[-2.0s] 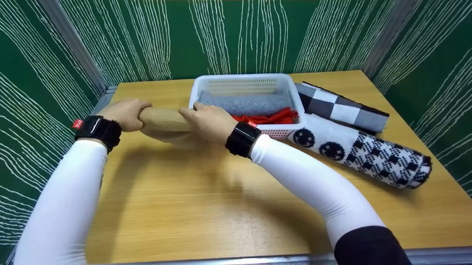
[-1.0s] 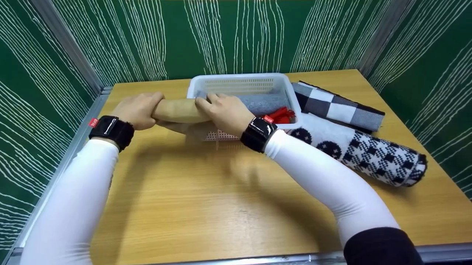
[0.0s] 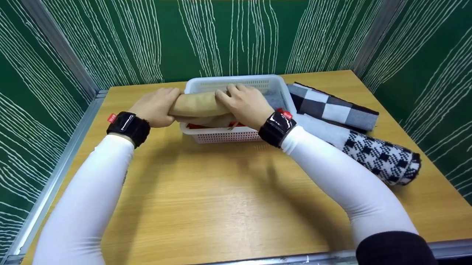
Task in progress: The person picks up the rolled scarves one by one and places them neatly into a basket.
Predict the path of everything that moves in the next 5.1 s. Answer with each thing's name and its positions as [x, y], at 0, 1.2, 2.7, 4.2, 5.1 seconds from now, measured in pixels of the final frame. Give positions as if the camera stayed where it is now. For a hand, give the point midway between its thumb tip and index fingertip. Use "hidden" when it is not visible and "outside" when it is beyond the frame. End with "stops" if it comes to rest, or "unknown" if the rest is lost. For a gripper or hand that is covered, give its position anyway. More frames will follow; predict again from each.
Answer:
tan rolled scarf: [201, 107] [219, 97] [234, 84] [237, 94] [235, 92]
left hand: [186, 107] [202, 99] [220, 85] [224, 96] [224, 92]
right hand: [235, 97] [256, 89] [270, 74] [269, 94] [264, 88]

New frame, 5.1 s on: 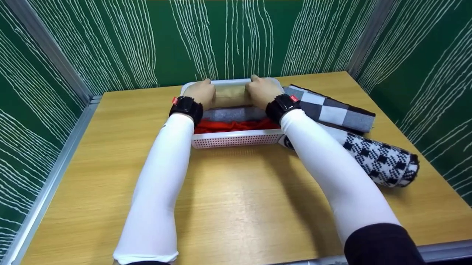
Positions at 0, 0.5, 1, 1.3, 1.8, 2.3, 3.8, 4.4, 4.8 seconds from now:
left hand: [220, 96] [223, 98] [221, 103] [222, 103] [227, 91] [232, 92] [259, 111] [272, 120] [275, 125]
right hand: [260, 92] [260, 94] [260, 100] [262, 98] [267, 89] [274, 88] [302, 109] [319, 120] [328, 134]

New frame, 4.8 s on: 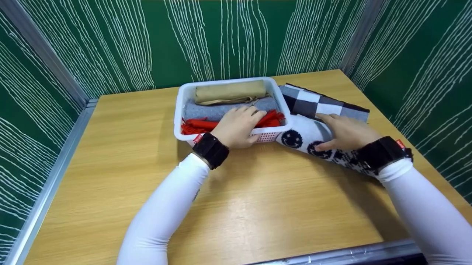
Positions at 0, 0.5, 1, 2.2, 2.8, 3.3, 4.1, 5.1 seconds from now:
black and white smiley houndstooth rolled scarf: [341, 152] [341, 152] [343, 148] [347, 148] [347, 148] [347, 150] [346, 149] [348, 134]
left hand: [272, 123] [282, 125] [297, 130] [327, 147] [322, 148] [322, 155] [322, 149] [321, 137]
right hand: [324, 130] [331, 139] [332, 141] [335, 148] [336, 148] [351, 149] [354, 147] [354, 130]

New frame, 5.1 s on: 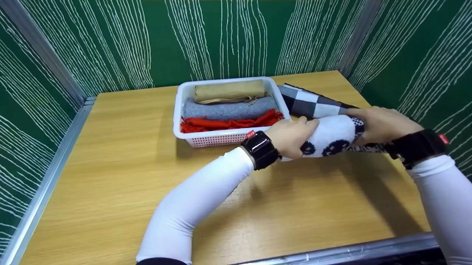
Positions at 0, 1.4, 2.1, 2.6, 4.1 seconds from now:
black and white smiley houndstooth rolled scarf: [346, 133] [345, 116] [339, 107] [327, 105] [286, 103]
left hand: [320, 137] [312, 119] [305, 111] [295, 109] [260, 105]
right hand: [352, 129] [350, 113] [348, 103] [337, 101] [301, 101]

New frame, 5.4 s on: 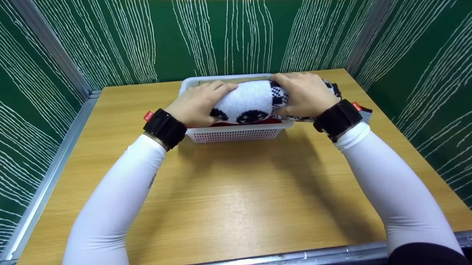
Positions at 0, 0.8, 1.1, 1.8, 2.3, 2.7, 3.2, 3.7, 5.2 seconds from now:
black and white smiley houndstooth rolled scarf: [263, 101] [249, 103] [246, 103] [242, 103] [237, 106] [236, 108] stops
left hand: [238, 102] [224, 104] [223, 106] [220, 103] [216, 106] [215, 109] [224, 107] [222, 97] [221, 102]
right hand: [281, 97] [266, 100] [264, 101] [260, 100] [257, 104] [255, 107] [257, 105] [264, 94] [260, 101]

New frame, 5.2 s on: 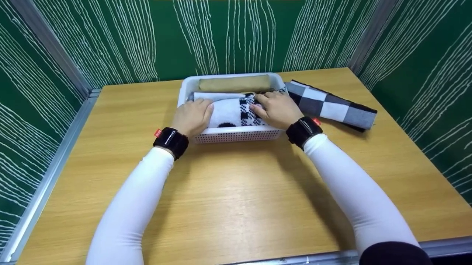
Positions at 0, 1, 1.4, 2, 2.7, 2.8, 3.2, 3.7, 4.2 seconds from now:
left hand: [223, 102] [224, 99] [232, 96] [240, 101] [246, 105] [247, 105] [252, 109] [255, 112] [259, 115]
right hand: [262, 101] [268, 94] [284, 87] [302, 85] [317, 85] [319, 85] [328, 86] [339, 91] [344, 99]

